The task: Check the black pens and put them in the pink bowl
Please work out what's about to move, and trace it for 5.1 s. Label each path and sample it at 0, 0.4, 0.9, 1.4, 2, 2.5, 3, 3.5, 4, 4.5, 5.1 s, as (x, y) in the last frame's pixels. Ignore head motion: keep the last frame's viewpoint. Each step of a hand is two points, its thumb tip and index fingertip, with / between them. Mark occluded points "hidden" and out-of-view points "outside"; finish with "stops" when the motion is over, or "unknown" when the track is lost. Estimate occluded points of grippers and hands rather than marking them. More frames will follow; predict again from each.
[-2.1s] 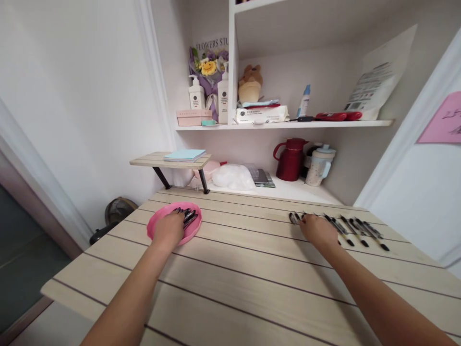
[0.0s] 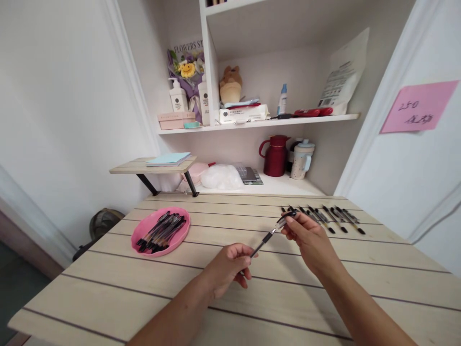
black gel pen: (261, 244) (256, 249) (254, 249) (253, 248) (255, 249) (181, 216) hidden hidden hidden hidden hidden
clear and black pen cap: (286, 219) (267, 230) (265, 231) (263, 234) (267, 236) (194, 205) hidden hidden hidden hidden hidden
black gel pen: hidden (287, 221) (287, 221) (287, 221) (287, 221) (287, 221) (288, 218) (251, 225) (260, 230) (273, 236) (278, 236)
left hand: (254, 262)/(255, 258) (256, 262)/(254, 257) (252, 263)/(253, 256) (250, 264)/(251, 258) (247, 266)/(252, 260) (178, 224)/(183, 222) (177, 225)/(179, 224) (262, 228)/(264, 236) (264, 234)/(267, 245) (273, 246)/(277, 256) (276, 248)/(279, 259)
right hand: (286, 219)/(283, 220) (268, 231)/(267, 237) (263, 234)/(263, 237) (267, 232)/(261, 227) (265, 233)/(263, 234) (271, 231)/(265, 226) (295, 230)/(299, 235) (269, 242)/(270, 250) (293, 218)/(296, 222) (297, 218)/(297, 223) (290, 213)/(287, 215)

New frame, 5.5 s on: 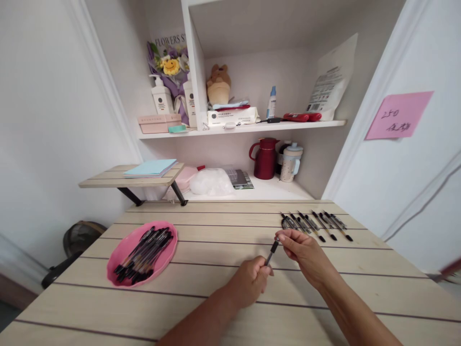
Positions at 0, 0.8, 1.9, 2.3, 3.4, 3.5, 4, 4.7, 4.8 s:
black gel pen: (270, 256) (269, 256) (269, 257) (270, 257) (269, 256) (266, 255) (258, 250) (266, 252) (267, 251)
small silver pen tip: (277, 237) (275, 240) (275, 242) (276, 240) (275, 237) (271, 235) (261, 229) (275, 237) (276, 238)
left hand: (270, 268)/(273, 279) (270, 270)/(272, 279) (269, 269)/(272, 279) (269, 269)/(272, 279) (269, 269)/(270, 279) (266, 267)/(268, 277) (260, 264)/(262, 270) (263, 262)/(266, 274) (263, 262)/(266, 275)
right hand: (279, 236)/(277, 237) (276, 239)/(276, 244) (277, 240)/(278, 243) (276, 241)/(274, 240) (284, 233)/(277, 235) (297, 227)/(293, 229) (285, 224)/(285, 223) (287, 226)/(284, 223) (289, 225)/(285, 220)

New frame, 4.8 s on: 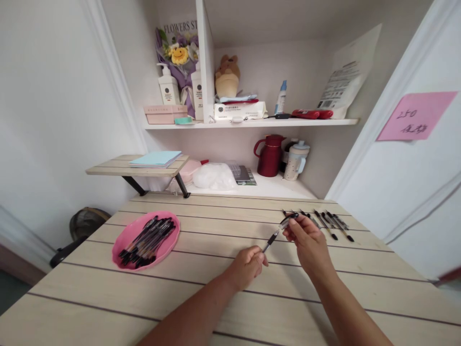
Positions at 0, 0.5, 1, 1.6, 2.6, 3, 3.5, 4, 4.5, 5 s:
black gel pen: (268, 245) (266, 245) (262, 243) (151, 228) hidden hidden hidden hidden hidden hidden
clear and black pen cap: (287, 221) (272, 232) (268, 231) (161, 218) hidden hidden hidden hidden hidden hidden
black gel pen: hidden (301, 233) (301, 233) (301, 233) (255, 236) (248, 243) (256, 246) (269, 247) stops
left hand: (263, 255)/(265, 267) (262, 254)/(264, 266) (260, 251)/(265, 256) (150, 233)/(151, 238) (251, 240)/(251, 243) (248, 240)/(251, 250) (258, 253)/(260, 261) (264, 265)/(266, 273) stops
right hand: (291, 221)/(288, 216) (269, 233)/(268, 224) (273, 230)/(269, 217) (265, 243)/(263, 244) (267, 248)/(266, 254) (296, 224)/(295, 224) (299, 227)/(296, 224) (275, 223)/(274, 219) (274, 230)/(273, 221) (272, 230)/(272, 222)

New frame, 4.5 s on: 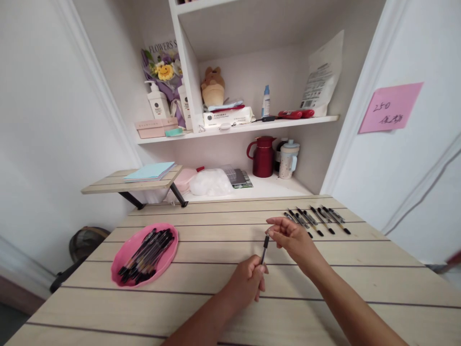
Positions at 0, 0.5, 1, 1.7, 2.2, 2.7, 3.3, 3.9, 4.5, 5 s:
clear and black pen cap: hidden hidden hidden hidden hidden hidden (287, 213) (277, 219) (268, 232) (266, 235)
right hand: (268, 232)/(268, 223) (266, 232)/(266, 224) (265, 235)/(269, 240) (266, 236)/(268, 237) (267, 235)/(271, 239) (267, 233)/(265, 236) (290, 215)/(288, 215) (277, 219)/(277, 223) (267, 234)/(265, 225) (263, 239)/(262, 232)

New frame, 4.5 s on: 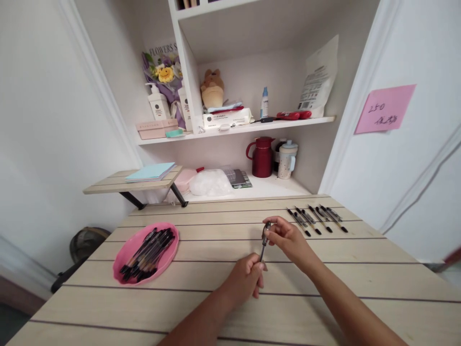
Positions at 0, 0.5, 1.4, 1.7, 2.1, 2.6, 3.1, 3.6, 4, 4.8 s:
black gel pen: (262, 250) (261, 252) (164, 232) hidden hidden hidden hidden hidden hidden hidden
clear and black pen cap: (267, 230) (264, 233) (172, 220) hidden hidden hidden hidden hidden hidden hidden
black gel pen: (302, 225) (302, 225) (302, 225) (302, 225) (297, 221) (254, 238) (259, 250) (269, 253) (275, 253) (276, 254)
small silver pen tip: hidden hidden hidden hidden hidden hidden hidden hidden (279, 223) (280, 233)
left hand: (263, 266)/(266, 275) (262, 266)/(265, 274) (165, 243)/(165, 245) (148, 260)/(145, 257) (185, 246)/(190, 243) (262, 244)/(263, 246) (262, 248)/(266, 258) (272, 260)/(275, 270) (276, 267)/(279, 276) (278, 269)/(279, 278)
right hand: (265, 232)/(264, 223) (261, 237)/(261, 230) (265, 255)/(265, 259) (263, 256)/(263, 260) (301, 234)/(302, 238) (272, 251)/(276, 259) (308, 224)/(305, 216) (294, 228)/(291, 226) (280, 221)/(281, 220) (278, 231)/(274, 227)

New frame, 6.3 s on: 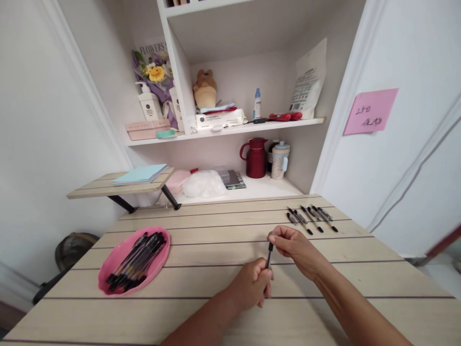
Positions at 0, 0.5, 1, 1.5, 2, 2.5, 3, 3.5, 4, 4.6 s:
black gel pen: (269, 258) (269, 257) (268, 257) (268, 256) (266, 253) (267, 254) (268, 253) (265, 253) (263, 254) (252, 247)
clear and black pen cap: hidden hidden hidden hidden (289, 210) (278, 222) (271, 224) (266, 233) (264, 235) (253, 230)
left hand: (272, 273)/(272, 282) (272, 274)/(272, 282) (272, 273)/(272, 282) (271, 272)/(272, 281) (267, 271)/(271, 278) (267, 272)/(271, 280) (268, 271)/(271, 280) (269, 270)/(270, 279) (266, 270)/(269, 279) (252, 258)/(256, 265)
right hand: (271, 237)/(273, 239) (271, 237)/(273, 239) (271, 236)/(271, 239) (271, 235)/(269, 238) (289, 215)/(289, 217) (277, 227)/(279, 229) (269, 224)/(267, 214) (263, 236)/(263, 236) (261, 239)/(261, 239) (273, 253)/(274, 260)

